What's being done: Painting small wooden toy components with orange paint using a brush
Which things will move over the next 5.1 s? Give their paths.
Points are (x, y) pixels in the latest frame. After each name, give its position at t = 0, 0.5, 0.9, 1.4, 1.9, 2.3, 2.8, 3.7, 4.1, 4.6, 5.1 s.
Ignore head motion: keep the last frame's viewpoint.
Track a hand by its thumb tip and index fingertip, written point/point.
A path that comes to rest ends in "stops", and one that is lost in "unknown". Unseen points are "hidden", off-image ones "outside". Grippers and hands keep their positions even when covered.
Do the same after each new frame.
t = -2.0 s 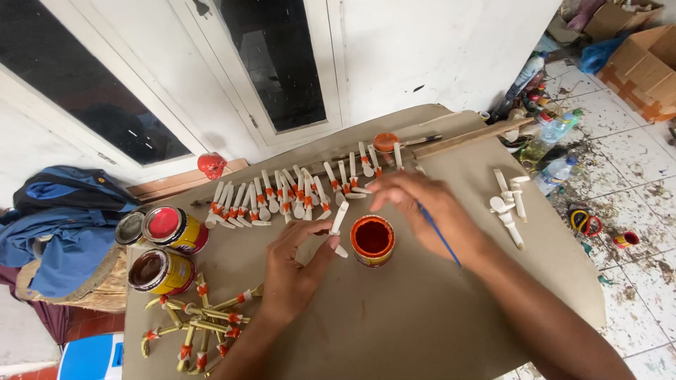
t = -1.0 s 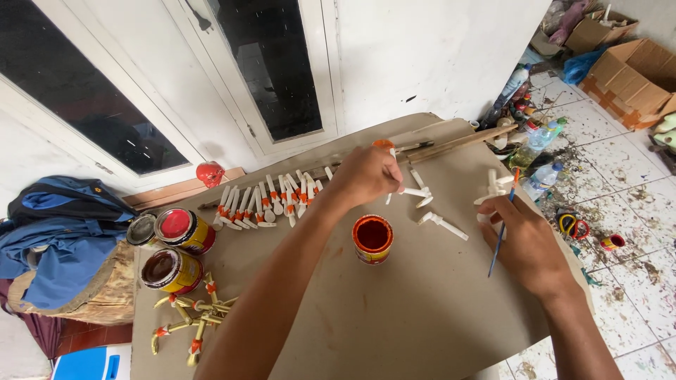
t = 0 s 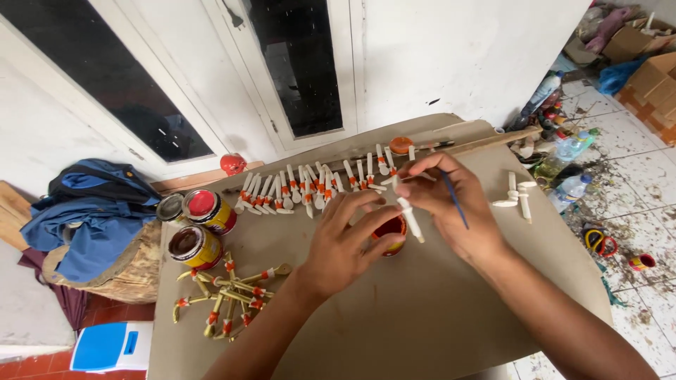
thin blue paintbrush: (453, 196) (458, 193) (446, 186) (442, 198) (432, 187) (413, 198) (425, 187) (442, 194) (435, 205) (430, 216) (429, 216)
white wooden toy limb: (410, 217) (358, 216) (346, 208) (345, 206) (344, 206) (346, 206) (345, 206) (346, 211) (349, 215) (352, 217) (355, 220)
left hand: (401, 235)/(402, 209) (358, 211)/(360, 205) (346, 211)/(342, 205) (344, 210)/(342, 206) (345, 211)/(343, 207) (346, 213)/(345, 208) (344, 211)/(344, 207) (343, 212)/(347, 205) (348, 219)/(346, 209) (351, 222)/(350, 214) (351, 226)/(350, 219)
right hand: (403, 190)/(414, 174) (426, 165)/(388, 168) (415, 188)/(424, 203) (416, 202)/(421, 209) (418, 195)/(412, 196) (396, 207)/(392, 203) (418, 190)/(414, 194) (412, 204)/(410, 196) (400, 219)/(404, 212) (391, 226)/(399, 223) (390, 225)/(397, 224)

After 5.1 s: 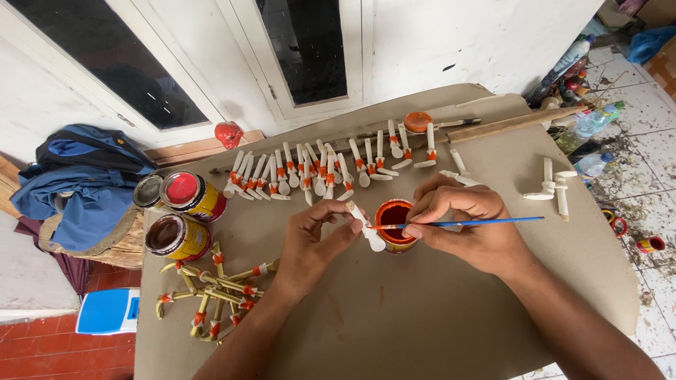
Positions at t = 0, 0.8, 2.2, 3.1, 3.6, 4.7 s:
thin blue paintbrush: (458, 223) (459, 222) (459, 228) (459, 225) (458, 226) (454, 240)

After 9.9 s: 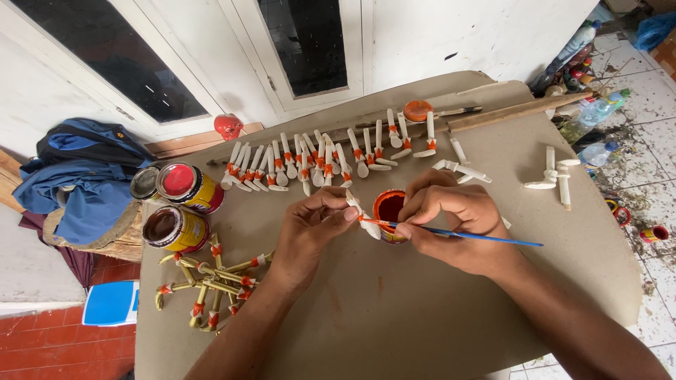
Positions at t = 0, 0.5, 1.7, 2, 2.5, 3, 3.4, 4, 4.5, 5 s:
left hand: (359, 214)/(357, 212) (357, 217)/(347, 215) (360, 215)/(341, 210) (357, 215)/(342, 206) (357, 214)/(345, 205) (361, 214)/(353, 202) (358, 214)/(349, 203) (359, 215)/(343, 211) (360, 218)/(338, 214) (362, 219)/(334, 217)
right hand: (401, 227)/(415, 232) (408, 223)/(422, 228) (391, 237)/(402, 239) (392, 229)/(406, 235) (395, 229)/(410, 235) (401, 221)/(415, 227) (394, 232)/(408, 237) stops

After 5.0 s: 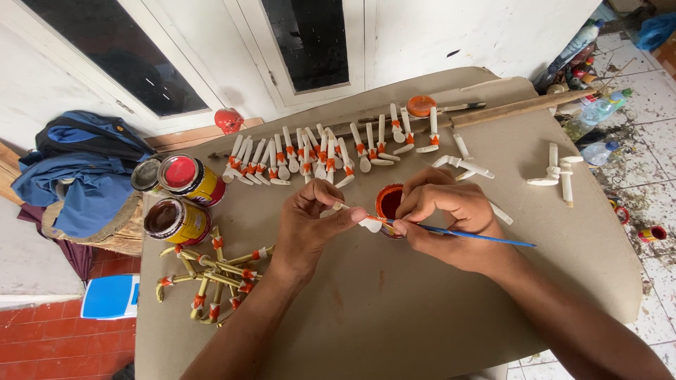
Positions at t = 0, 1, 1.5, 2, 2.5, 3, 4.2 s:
thin blue paintbrush: (450, 232) (451, 218) (444, 227) (449, 224) (443, 229) (450, 226) (443, 230)
right hand: (396, 225)/(410, 232) (402, 222)/(411, 216) (397, 228)/(414, 229) (401, 222)/(419, 225) (396, 228)/(413, 234) stops

